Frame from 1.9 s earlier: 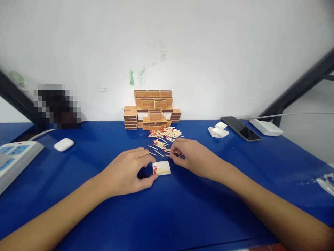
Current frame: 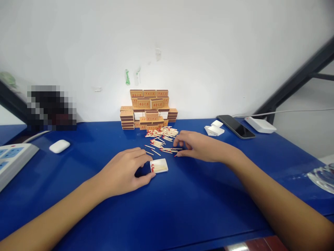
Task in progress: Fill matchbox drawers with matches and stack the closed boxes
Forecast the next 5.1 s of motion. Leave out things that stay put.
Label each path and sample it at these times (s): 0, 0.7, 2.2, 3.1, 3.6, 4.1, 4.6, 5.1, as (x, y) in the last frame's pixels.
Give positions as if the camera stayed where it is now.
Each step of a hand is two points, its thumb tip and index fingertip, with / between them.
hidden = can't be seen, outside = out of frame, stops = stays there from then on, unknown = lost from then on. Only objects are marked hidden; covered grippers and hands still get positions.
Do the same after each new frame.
small bunch of red-tipped matches: (170, 150) (166, 160) (161, 166) hidden hidden hidden hidden hidden
red-tipped match: hidden hidden hidden (164, 150) (164, 150) (162, 157) hidden hidden
red-tipped match: hidden hidden hidden (166, 161) (166, 161) (166, 161) (166, 160) (161, 169)
left hand: (153, 171)/(153, 164) (154, 173)/(153, 166) (155, 174)/(154, 166) (154, 178)/(154, 170) stops
right hand: (177, 154)/(176, 149) (169, 157)/(175, 161) (165, 164)/(166, 168) (169, 148)/(170, 151) (169, 147)/(170, 152) (165, 156)/(169, 159) (170, 159)/(173, 161) (163, 167)/(162, 170)

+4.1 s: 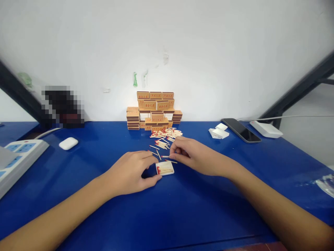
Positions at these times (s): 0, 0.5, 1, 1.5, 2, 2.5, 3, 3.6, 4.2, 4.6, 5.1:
white matchbox drawer: (165, 168) (166, 169) (165, 170) (162, 172) (166, 175) (165, 176) (165, 175) (167, 184) (169, 189) (166, 183) (165, 181)
red-tipped match: (172, 161) (171, 160) (167, 168) hidden hidden hidden hidden hidden hidden hidden hidden
red-tipped match: (153, 153) (153, 153) (153, 153) (153, 153) (153, 153) (153, 153) (150, 151) (151, 154) (149, 159) (152, 159) (156, 157)
left hand: (159, 174)/(158, 167) (159, 176)/(158, 168) (159, 177)/(158, 170) (159, 177)/(156, 172) (158, 181)/(156, 174) (158, 182)/(157, 175) (157, 183)/(156, 176) (158, 192)/(155, 186) (159, 196)/(159, 189) (157, 191)/(155, 185) (157, 189)/(153, 183)
right hand: (171, 155)/(174, 159) (175, 159)/(178, 161) (168, 166)/(168, 169) (163, 175)/(168, 177) (161, 154)/(165, 155) (159, 151)/(161, 156) (154, 150)/(159, 154) (155, 154)/(158, 158) (150, 158)/(156, 162) (154, 159)/(159, 160) (157, 155)/(160, 155)

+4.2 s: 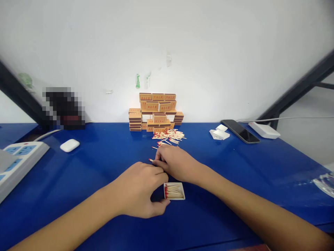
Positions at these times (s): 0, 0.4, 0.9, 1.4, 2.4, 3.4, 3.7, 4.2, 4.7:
white matchbox drawer: (174, 191) (171, 185) (170, 183) (170, 182) (167, 179) (162, 168) (163, 167) (165, 167) (166, 165)
red-tipped match: (153, 161) (156, 161) (160, 159) (159, 160) hidden hidden hidden hidden hidden
small bunch of red-tipped matches: hidden hidden hidden hidden hidden (162, 146) (168, 150) (171, 153) (167, 165)
left hand: (165, 199)/(165, 191) (163, 193)/(160, 187) (162, 191)/(158, 185) (162, 191)/(159, 185) (159, 186)/(157, 179) (156, 175)/(155, 169) (157, 172)/(156, 166) (159, 173)/(160, 165) (160, 170)/(160, 165)
right hand: (154, 160)/(160, 163) (158, 161)/(162, 161) (161, 157)/(163, 157) (163, 158)/(164, 159) (157, 150)/(160, 151) (163, 147)/(167, 148) (169, 153)/(177, 152) (174, 153)/(178, 155) (168, 165)/(168, 165)

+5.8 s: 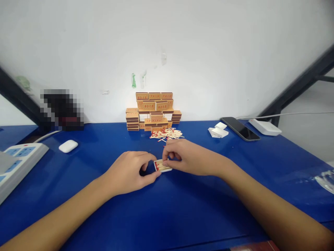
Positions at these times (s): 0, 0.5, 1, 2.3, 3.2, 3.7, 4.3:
small bunch of red-tipped matches: hidden (170, 151) (173, 152) (158, 168) (158, 169) (162, 165) hidden
right hand: (166, 161)/(167, 163) (174, 153)/(179, 153) (181, 156)/(183, 155) (168, 168)/(170, 170) (168, 165)/(170, 167) (167, 164)/(171, 166) (175, 152)/(179, 151)

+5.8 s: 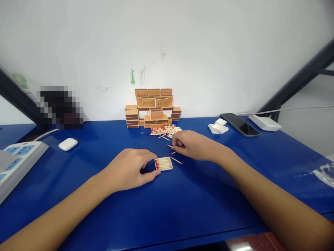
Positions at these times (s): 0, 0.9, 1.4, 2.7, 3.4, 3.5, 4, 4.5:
right hand: (173, 148)/(176, 150) (179, 153)/(180, 154) (177, 152)/(177, 152) (176, 160)/(179, 161) (169, 163)/(170, 162) (165, 166)/(167, 164) (167, 162)/(168, 166) (182, 158)/(183, 161)

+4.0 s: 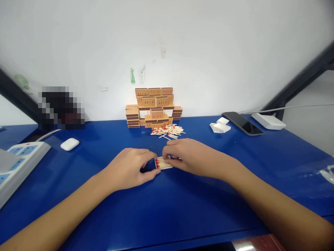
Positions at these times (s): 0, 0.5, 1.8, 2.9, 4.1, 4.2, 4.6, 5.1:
right hand: (167, 161)/(169, 165) (183, 157)/(184, 160) (178, 133)/(179, 135) (171, 161)/(172, 161) (164, 159)/(164, 161) (164, 157)/(163, 159) (164, 158)/(163, 161) (168, 152)/(166, 157)

